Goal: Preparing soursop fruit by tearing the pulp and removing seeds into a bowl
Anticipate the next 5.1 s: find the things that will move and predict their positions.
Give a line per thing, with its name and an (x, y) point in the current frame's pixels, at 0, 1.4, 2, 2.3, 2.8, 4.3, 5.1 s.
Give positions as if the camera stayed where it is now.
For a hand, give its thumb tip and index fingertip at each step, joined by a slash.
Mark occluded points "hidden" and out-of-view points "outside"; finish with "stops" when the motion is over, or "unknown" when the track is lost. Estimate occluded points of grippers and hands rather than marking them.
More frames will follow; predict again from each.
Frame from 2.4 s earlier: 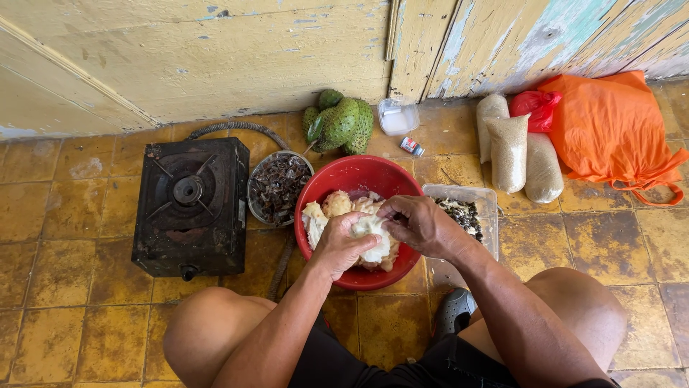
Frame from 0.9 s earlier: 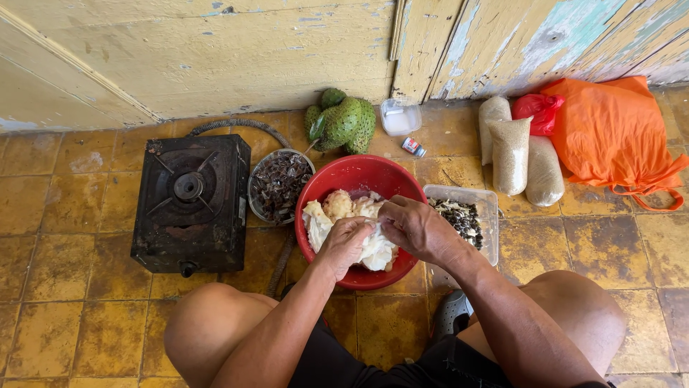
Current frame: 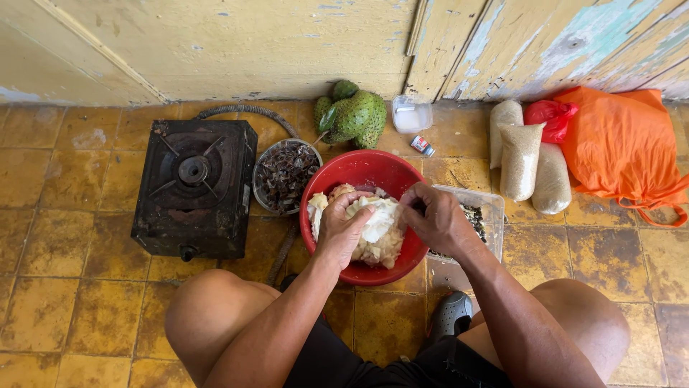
left hand: (373, 209)/(368, 195) (371, 205)/(364, 195) (374, 211)/(374, 206) (376, 209)/(376, 199) (372, 205)/(370, 198) (387, 220)/(380, 201) (374, 205)/(363, 192)
right hand: (406, 211)/(403, 208) (406, 194)/(399, 196) (390, 213)/(389, 211) (389, 210)/(391, 211) (398, 196)/(397, 201) (397, 205)/(397, 206) (387, 211)/(393, 204)

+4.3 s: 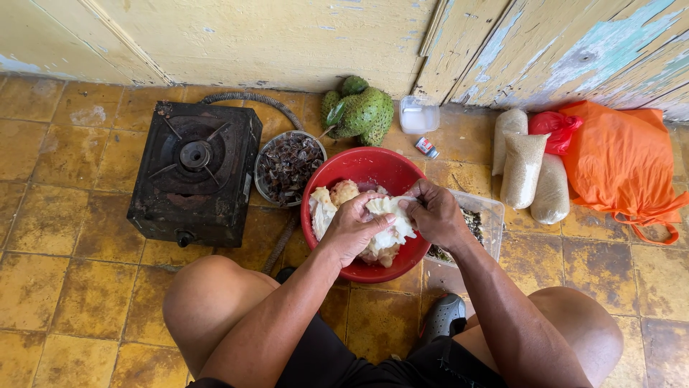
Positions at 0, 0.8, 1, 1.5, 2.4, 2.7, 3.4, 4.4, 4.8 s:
small white soursop pulp chunk: (389, 220) (378, 207) (379, 208) (381, 213) (376, 200) (380, 201) (386, 210) (376, 203) (376, 204)
left hand: (394, 218)/(387, 198) (381, 202)/(370, 189) (378, 203)/(368, 191) (370, 194)/(368, 190) (384, 200)/(374, 186) (385, 203)/(376, 188) (387, 214)/(385, 196) (383, 205)/(374, 191) (380, 198)/(373, 188)
right hand: (403, 204)/(403, 204) (394, 209)/(400, 202) (391, 221)/(397, 209) (397, 210)/(394, 202) (393, 214)/(398, 206) (393, 209)/(396, 201) (402, 208)/(396, 204) (391, 217)/(395, 211) (397, 213)/(397, 209)

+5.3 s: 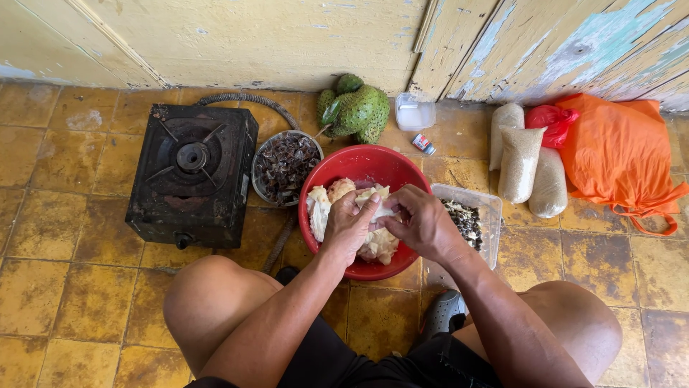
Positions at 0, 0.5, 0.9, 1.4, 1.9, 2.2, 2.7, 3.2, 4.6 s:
left hand: (362, 198)/(361, 199) (372, 187)/(372, 193) (363, 182)/(366, 191) (377, 201)/(382, 206) (376, 195)/(380, 197) (381, 195)/(386, 199) (374, 197)/(376, 189) stops
right hand: (383, 217)/(386, 208) (383, 217)/(383, 215) (394, 207)/(393, 210) (387, 214)/(390, 206) (395, 202)/(394, 201) (395, 208)/(394, 200) (392, 199)/(394, 199) (383, 213)/(386, 207) (379, 212)/(383, 204)

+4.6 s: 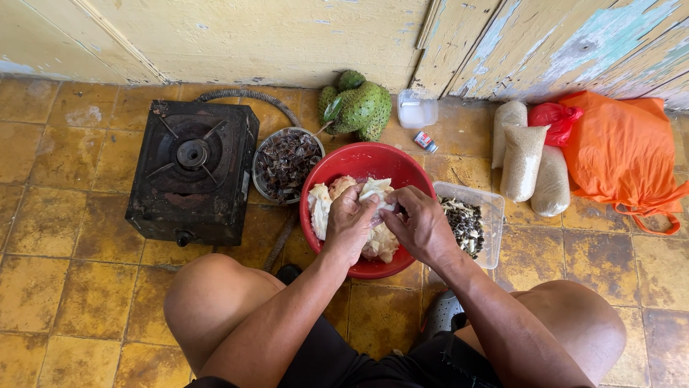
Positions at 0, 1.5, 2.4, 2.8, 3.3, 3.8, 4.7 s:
small white soursop pulp chunk: (377, 197) (386, 213) (379, 208) (373, 202) (372, 201) (364, 195) (374, 204)
left hand: (375, 194)/(376, 187) (382, 213)/(388, 220) (370, 196)/(373, 198) (362, 194)/(366, 197) (359, 191)/(365, 196) (347, 187)/(355, 190) (361, 213)/(364, 199)
right hand: (383, 210)/(387, 203) (400, 211)/(399, 208) (418, 188)/(407, 194) (473, 192)/(464, 195) (451, 202)/(447, 197) (390, 228)/(392, 224) (393, 220)/(399, 222)

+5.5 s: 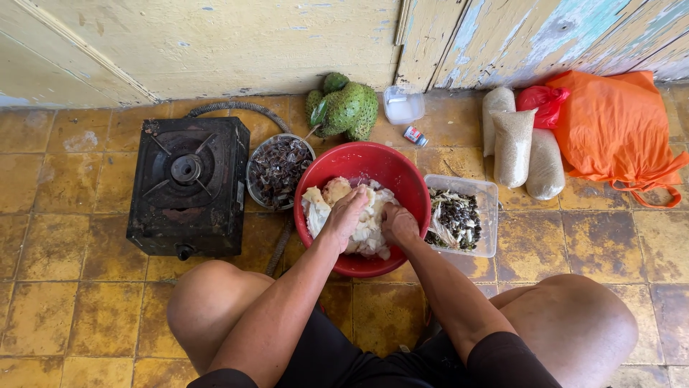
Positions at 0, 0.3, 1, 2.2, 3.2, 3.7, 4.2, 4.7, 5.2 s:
large white soursop pulp chunk: (315, 212) (315, 212) (315, 212) (315, 212) (315, 212) (326, 224) (337, 237) (362, 195) (353, 173)
left hand: (363, 186)/(363, 188) (338, 167)/(345, 175) (320, 162)/(335, 167) (362, 173)/(368, 167) (290, 143)/(321, 135) (271, 134)/(303, 127) (271, 134)/(303, 131) (274, 140)/(291, 141) (319, 161)/(345, 155)
right hand: (385, 222)/(385, 219) (385, 220)/(386, 217) (379, 221)/(378, 219) (413, 185)/(410, 179) (301, 215)/(307, 194) (312, 219)/(313, 202) (332, 225)/(328, 213) (385, 190)/(382, 171) (375, 187)/(389, 170)

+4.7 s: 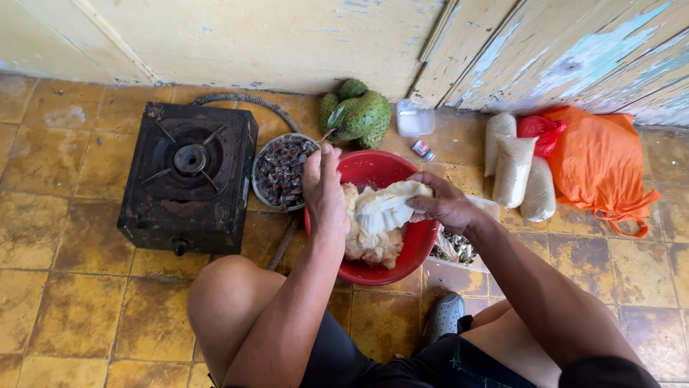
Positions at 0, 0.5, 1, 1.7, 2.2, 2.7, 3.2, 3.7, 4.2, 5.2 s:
large white soursop pulp chunk: (389, 206) (402, 185) (400, 181) (416, 191) (415, 191) (412, 192) (412, 194) (408, 193) (400, 179) (393, 180)
left hand: (325, 143)/(330, 146) (369, 170)/(381, 165) (366, 165)/(380, 162) (399, 186)/(399, 178) (401, 189)/(396, 181) (397, 186)/(396, 180) (398, 188)/(397, 182) (380, 177)/(380, 170) (403, 185)/(376, 168) (378, 169)/(367, 161)
right hand: (409, 203)/(406, 183) (409, 200)/(420, 184) (414, 207)/(424, 181) (413, 207)/(419, 190) (411, 205)/(419, 192) (406, 206)/(418, 194) (407, 206)/(418, 198) (432, 194)/(427, 190) (416, 208)/(417, 193) (426, 195)/(417, 201)

